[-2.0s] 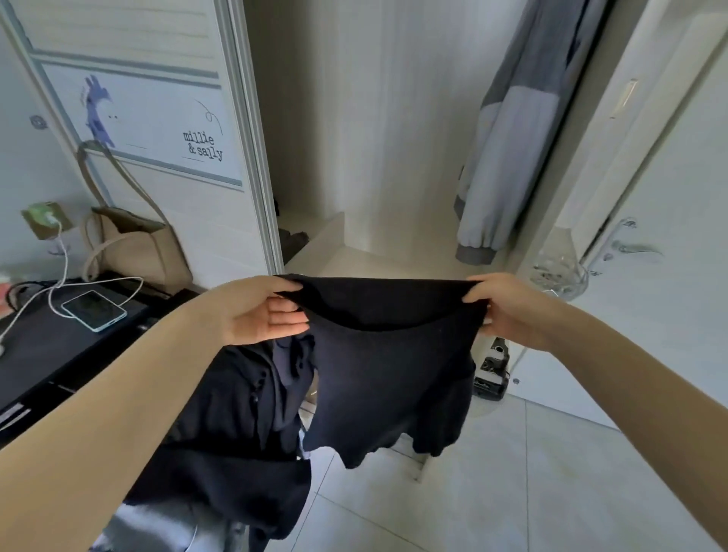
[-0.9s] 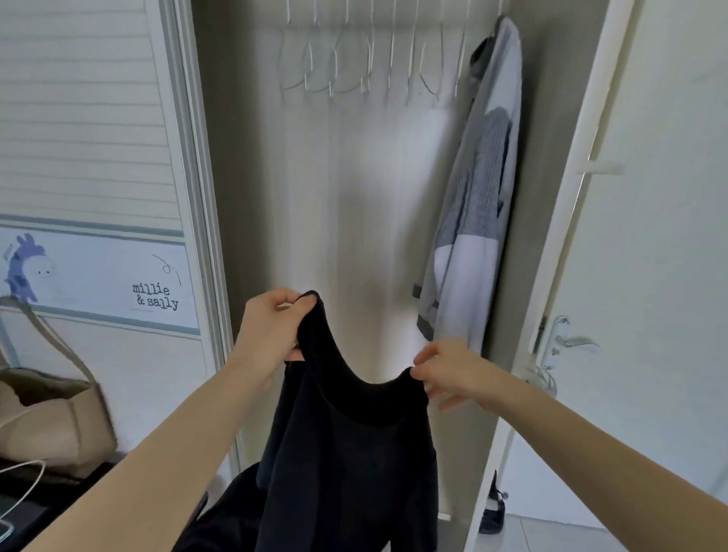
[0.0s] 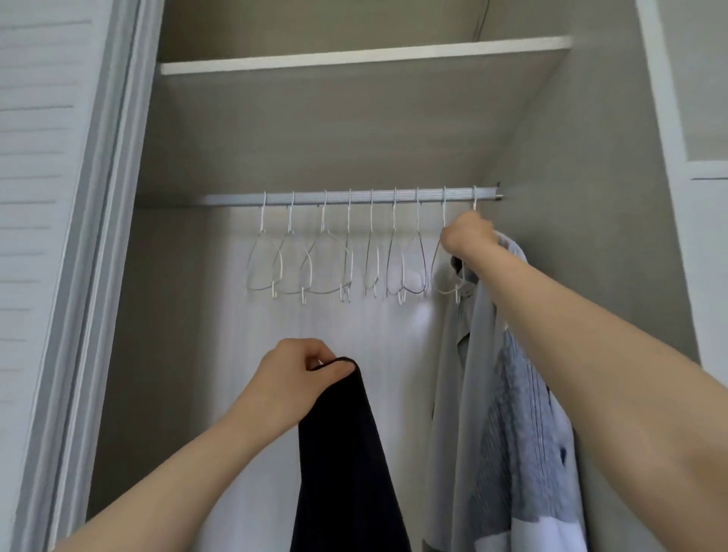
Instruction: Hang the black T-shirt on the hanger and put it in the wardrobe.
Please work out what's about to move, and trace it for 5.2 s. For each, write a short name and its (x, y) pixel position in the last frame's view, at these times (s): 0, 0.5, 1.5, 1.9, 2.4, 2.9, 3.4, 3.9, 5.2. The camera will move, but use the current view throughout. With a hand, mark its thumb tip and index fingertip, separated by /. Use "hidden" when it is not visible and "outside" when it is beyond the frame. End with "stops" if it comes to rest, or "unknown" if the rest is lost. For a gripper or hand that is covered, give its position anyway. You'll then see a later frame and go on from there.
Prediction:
black T-shirt: (345, 467) (343, 446) outside outside outside outside outside outside hidden
white wire hanger: (447, 256) (454, 248) outside outside outside outside outside outside outside
left hand: (349, 362)/(339, 376) (357, 352)/(344, 360) (307, 505)/(296, 522) outside outside outside outside outside outside
right hand: (455, 232)/(468, 232) (450, 251)/(446, 250) outside outside outside outside outside outside outside

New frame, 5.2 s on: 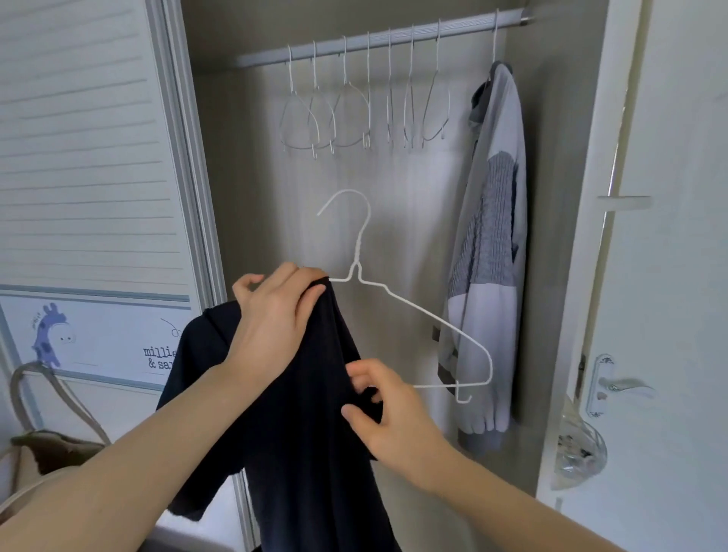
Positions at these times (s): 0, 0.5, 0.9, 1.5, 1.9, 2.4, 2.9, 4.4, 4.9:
black T-shirt: (301, 427) (308, 425) (322, 450) (343, 455) (317, 463) (330, 430) (361, 379) (466, 200) (452, 174)
white wire hanger: (356, 305) (284, 297) (326, 323) (304, 310) (310, 310) (331, 269) (357, 231) (444, 112) (451, 77)
left hand: (316, 284)/(324, 277) (245, 296)/(256, 294) (290, 322)/(299, 310) (279, 320)/(295, 304) (290, 311)/(305, 297) (237, 295)/(245, 290) (393, 309)/(390, 272) (480, 236)/(464, 185) (463, 233)/(477, 178)
right hand: (343, 403)/(338, 371) (439, 408)/(427, 383) (386, 335)/(382, 345) (409, 320)/(425, 295) (393, 324)/(388, 329) (424, 303)/(421, 314) (406, 272)/(395, 273) (478, 104)/(484, 99) (487, 75)/(485, 85)

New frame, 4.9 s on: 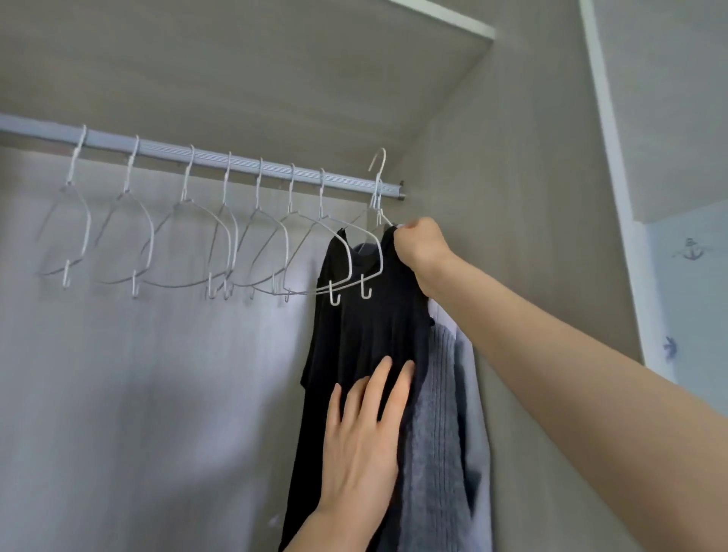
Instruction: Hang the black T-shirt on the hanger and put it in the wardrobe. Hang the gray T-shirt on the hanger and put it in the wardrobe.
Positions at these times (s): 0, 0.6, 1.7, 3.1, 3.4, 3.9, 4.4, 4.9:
black T-shirt: (364, 353) (339, 359) outside stops
white wire hanger: (379, 216) (348, 232) (378, 222) hidden hidden hidden hidden hidden
left hand: (377, 450)/(401, 361) (377, 418)/(392, 370) unknown
right hand: (398, 230)/(398, 240) (363, 245)/(364, 247) outside unknown

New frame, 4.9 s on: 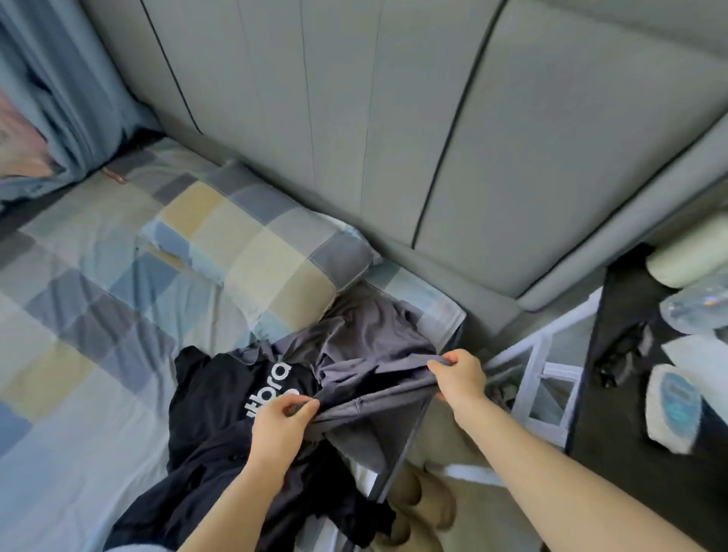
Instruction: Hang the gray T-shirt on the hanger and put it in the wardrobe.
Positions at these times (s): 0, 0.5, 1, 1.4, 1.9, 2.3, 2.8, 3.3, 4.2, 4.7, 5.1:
gray T-shirt: (366, 364) outside hidden hidden hidden hidden hidden hidden hidden hidden hidden

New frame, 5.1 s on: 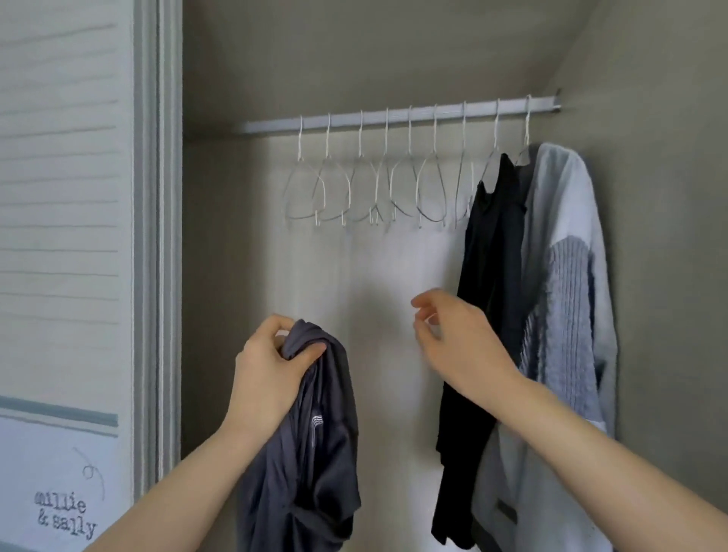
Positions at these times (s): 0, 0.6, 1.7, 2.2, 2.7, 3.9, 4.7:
white wire hanger: (463, 188) (460, 181) (459, 194) (391, 459) hidden outside outside
gray T-shirt: (305, 450) (343, 371) (339, 405) (323, 536) outside outside outside
left hand: (322, 344)/(309, 339) (344, 287)/(335, 276) (342, 314)/(340, 305) (340, 402)/(340, 393) (335, 501)/(337, 492) outside outside
right hand: (419, 315)/(410, 301) (466, 139)/(474, 131) (477, 246)/(474, 230) (406, 409)/(402, 413) outside outside outside

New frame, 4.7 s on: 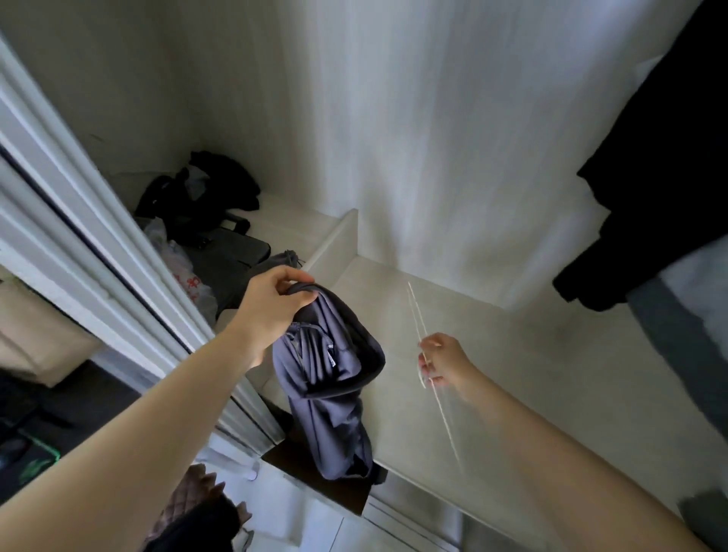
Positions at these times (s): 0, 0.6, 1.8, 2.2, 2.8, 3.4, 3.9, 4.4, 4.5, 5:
white wire hanger: (430, 364) (499, 316) (703, 370) outside outside (249, 13) (370, 171) outside outside outside
gray T-shirt: (326, 381) (305, 387) (430, 527) (445, 533) (412, 453) (326, 442) (294, 520) (351, 479) (327, 471) (347, 549)
left hand: (313, 294)/(313, 285) (279, 239)/(294, 192) (646, 180)/(572, 90) (512, 211)/(530, 123) outside (108, 109)/(67, 104) (201, 170)/(171, 150) (155, 76)/(143, 52) (124, 36)/(103, 1) (218, 11)/outside
right hand: (424, 349)/(420, 349) (448, 301)/(475, 207) (684, 206)/outside unknown

